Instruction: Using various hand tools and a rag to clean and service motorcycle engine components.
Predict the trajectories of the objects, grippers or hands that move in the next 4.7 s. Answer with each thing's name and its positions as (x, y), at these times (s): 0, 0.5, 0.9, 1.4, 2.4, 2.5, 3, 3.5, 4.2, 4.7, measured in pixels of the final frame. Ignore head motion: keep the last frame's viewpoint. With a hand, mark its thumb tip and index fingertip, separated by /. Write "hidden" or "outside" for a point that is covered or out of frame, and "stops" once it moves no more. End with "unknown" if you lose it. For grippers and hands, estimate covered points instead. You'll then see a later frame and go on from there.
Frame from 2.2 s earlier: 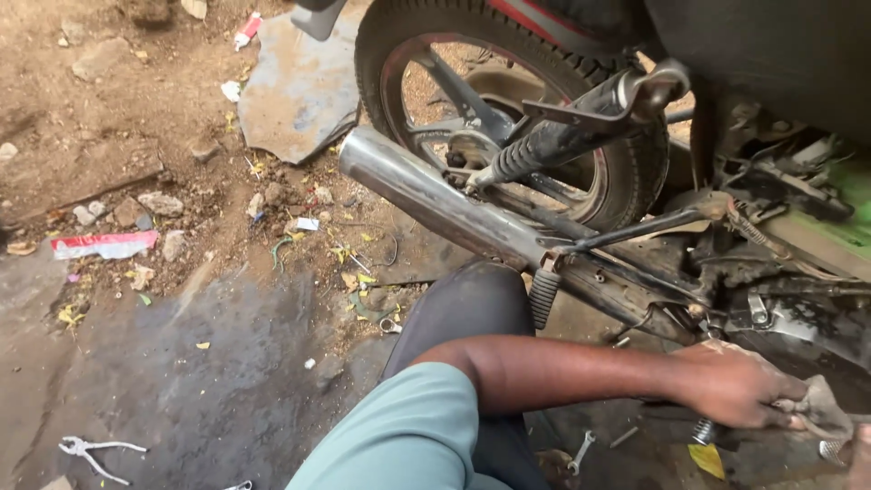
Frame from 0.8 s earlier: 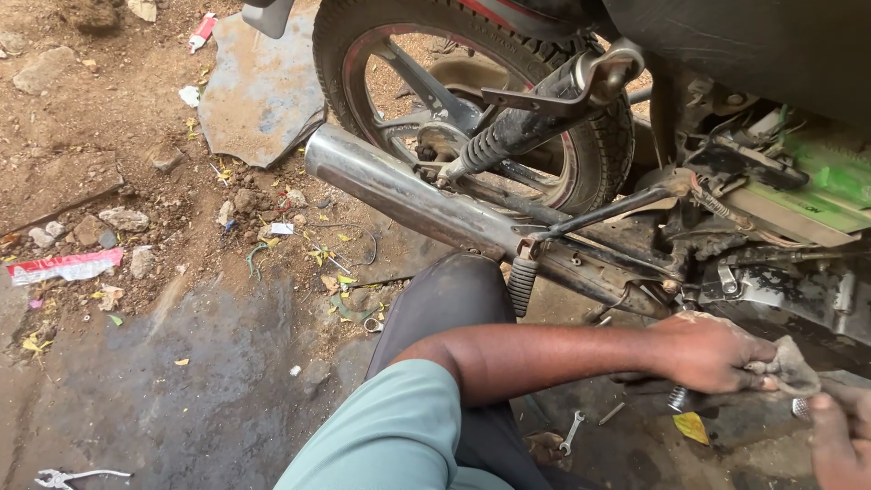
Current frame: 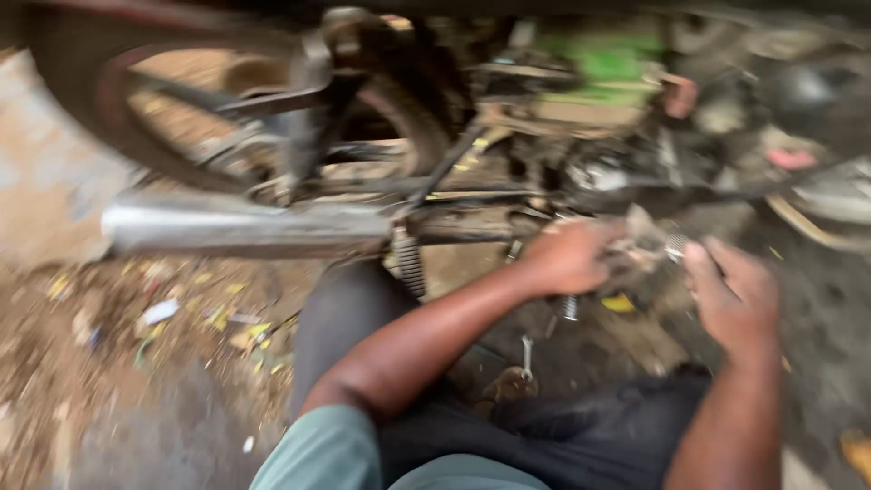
grey cloth rag: (640, 240) (627, 241) (630, 245) (631, 238) (628, 234) (629, 233) (634, 240) (632, 244) (643, 242) (659, 255)
T-handle socket wrench with teal grip: hidden (485, 323) (485, 323) (485, 323) (485, 323) (485, 323) (485, 323) (485, 323) (485, 323) (535, 324)
long steel bolt: hidden (712, 183) (684, 174) (676, 165) hidden hidden hidden hidden hidden hidden
left hand: (629, 265)/(642, 234) (623, 259)/(616, 234) (628, 257)/(619, 231) (624, 252)/(617, 233) (623, 251)/(612, 232) (621, 251)/(611, 228) (631, 255)/(619, 237) (631, 259)/(630, 237) (639, 254)/(634, 233) (650, 272)/(652, 246)
right hand: (694, 249)/(694, 263) (729, 201)/(725, 196) (694, 194)/(696, 186) (674, 184)/(681, 176) (674, 157)/(684, 163) (670, 158)/(680, 164) (678, 156)/(693, 163) (689, 152)/(699, 161) (620, 243)/(618, 234) (475, 303)/(486, 285)

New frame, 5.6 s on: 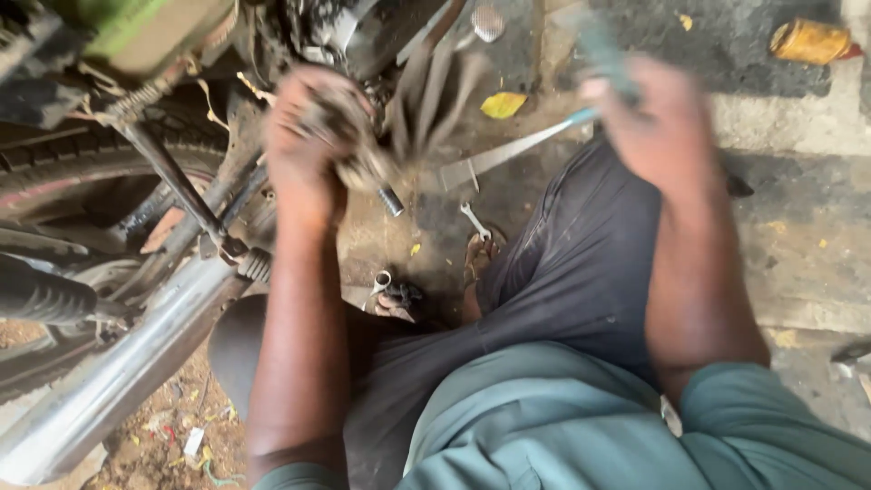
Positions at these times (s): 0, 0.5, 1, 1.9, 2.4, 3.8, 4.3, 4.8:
grey cloth rag: (408, 116) (447, 220) (452, 179) hidden hidden hidden (451, 135) (451, 132)
T-handle socket wrench with teal grip: (538, 139) (487, 120) (456, 94) (477, 90) (469, 91) (460, 101) (454, 100) (455, 93)
left hand: (344, 122)/(337, 100) (476, 94)/(469, 90) (475, 111)/(463, 97) (482, 116)/(488, 101) (463, 105)/(474, 89) (447, 96)/(451, 70) (442, 90)/(442, 75) (438, 103)/(432, 73)
right hand: (595, 92)/(592, 85) (534, 178)/(522, 151) (503, 187)/(500, 147) (553, 159)/(621, 98) (525, 222)/(526, 201) (530, 191)/(534, 168) (503, 236)/(504, 184) (552, 183)/(563, 139)

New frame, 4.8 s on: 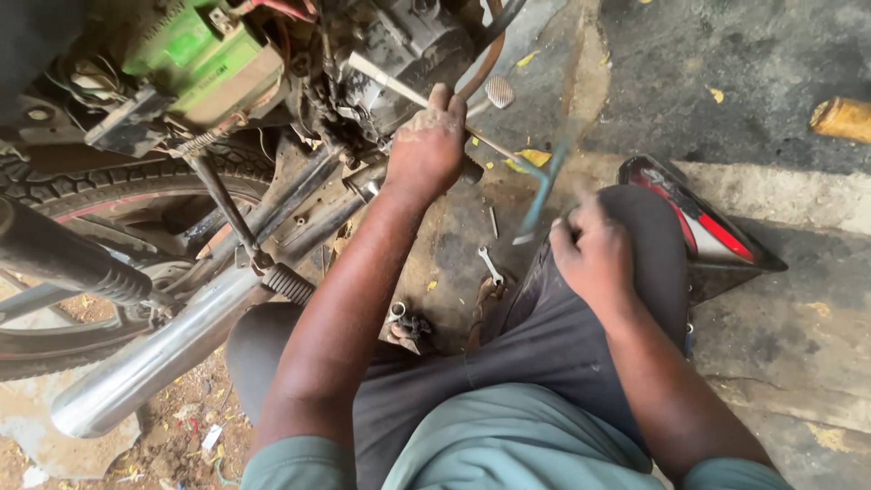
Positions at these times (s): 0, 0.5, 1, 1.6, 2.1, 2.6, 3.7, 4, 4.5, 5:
grey cloth rag: (467, 170) (454, 199) (453, 203) (456, 182) (453, 180) hidden (502, 285) (506, 285) (472, 296) (470, 295)
T-handle socket wrench with teal grip: (476, 136) (485, 142) (492, 141) (461, 121) (454, 122) (477, 145) (478, 114) (473, 117) (482, 131) (478, 121)
left hand: (457, 144)/(455, 117) (488, 156)/(482, 149) (481, 150)/(489, 130) (483, 141)/(466, 141) (475, 141)/(461, 132) (484, 155)/(483, 146) (535, 222)/(530, 248) (539, 217)/(538, 238) (516, 259)/(520, 243) (524, 257)/(518, 237)
right hand: (555, 226)/(567, 187) (522, 246)/(536, 187) (535, 228)/(523, 167) (535, 210)/(545, 156) (481, 195)/(486, 142) (506, 209)/(502, 158) (520, 213)/(529, 164) (503, 212)/(506, 167) (543, 208)/(527, 160) (551, 206)/(523, 153)

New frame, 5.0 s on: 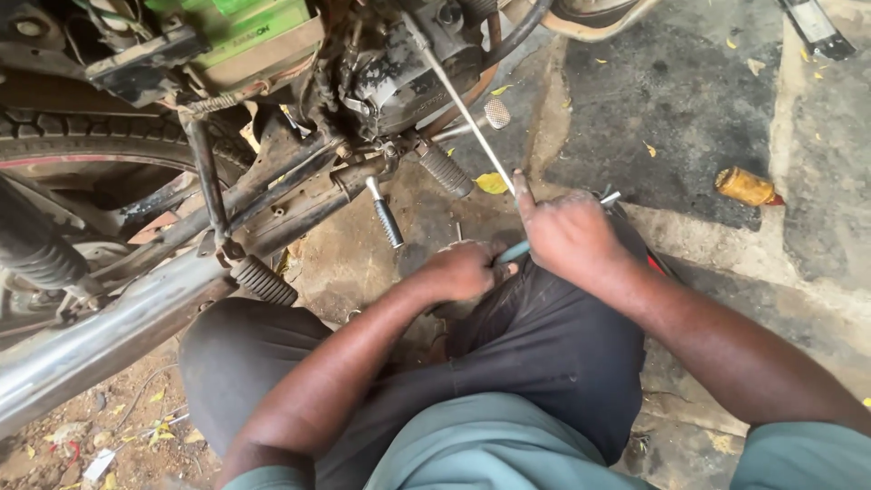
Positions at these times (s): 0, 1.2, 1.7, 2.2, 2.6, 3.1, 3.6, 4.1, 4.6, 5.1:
grey cloth rag: (460, 308) (490, 293) (466, 290) (441, 287) (419, 284) (435, 276) (456, 266) (427, 337) hidden hidden
T-handle socket wrench with teal grip: (482, 140) (486, 135) (482, 131) (479, 138) (444, 185) (422, 178) (423, 167) (417, 166) (432, 172) (411, 173)
left hand: (517, 273)/(507, 254) (524, 264)/(514, 263) (527, 266)/(512, 265) (527, 269)/(507, 273) (503, 311)/(485, 301) (468, 290)/(450, 287) (476, 268)/(456, 267) (449, 275)/(439, 272) (459, 288)/(447, 287) (476, 266)/(467, 252)
right hand: (546, 227)/(524, 174) (555, 222)/(532, 164) (527, 220)/(559, 223) (523, 222)/(548, 224) (488, 250)/(498, 233) (451, 237)/(448, 217) (453, 226)/(440, 226) (449, 228)/(458, 211) (489, 247)/(503, 248) (428, 267)/(413, 242)

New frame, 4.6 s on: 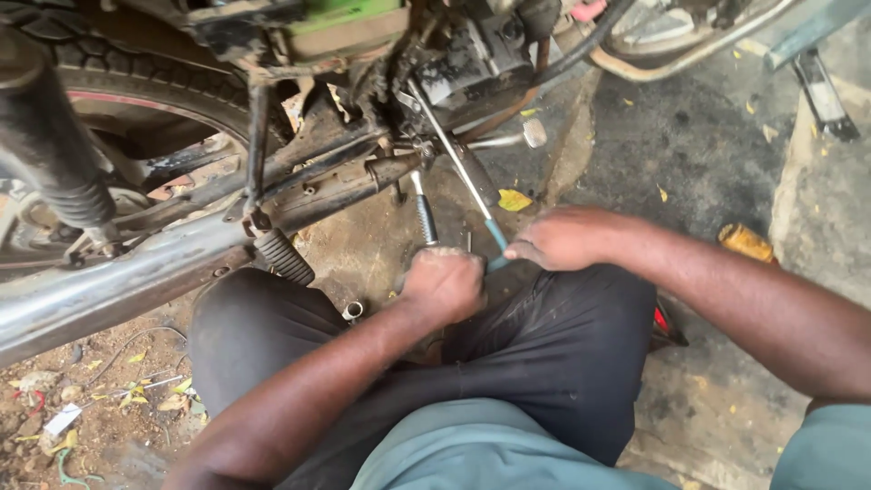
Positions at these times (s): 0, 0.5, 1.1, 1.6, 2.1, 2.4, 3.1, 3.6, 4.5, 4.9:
grey cloth rag: hidden hidden (426, 279) (449, 261) (444, 269) (446, 269) (446, 265) (453, 258) stops
T-handle socket wrench with teal grip: (463, 173) (443, 171) (446, 182) (454, 193) (460, 188) (458, 186) (456, 180) (456, 180) (458, 175) (462, 184)
left hand: (473, 290)/(461, 289) (490, 272)/(483, 257) (466, 212)/(477, 218) (469, 211)/(478, 224) (473, 207)/(479, 224) (468, 200)/(479, 211) (459, 188)/(472, 201) (460, 187)/(476, 202) (457, 181)/(474, 194) (453, 178)/(472, 194)
right hand: (509, 254)/(521, 258) (451, 263)/(441, 236) (473, 294)/(467, 247) (475, 283)/(471, 287) (501, 297)/(509, 296) (445, 335)/(442, 302) (479, 328)/(485, 318) (458, 325)/(451, 278) (524, 269)/(544, 233) (478, 321)/(464, 290)

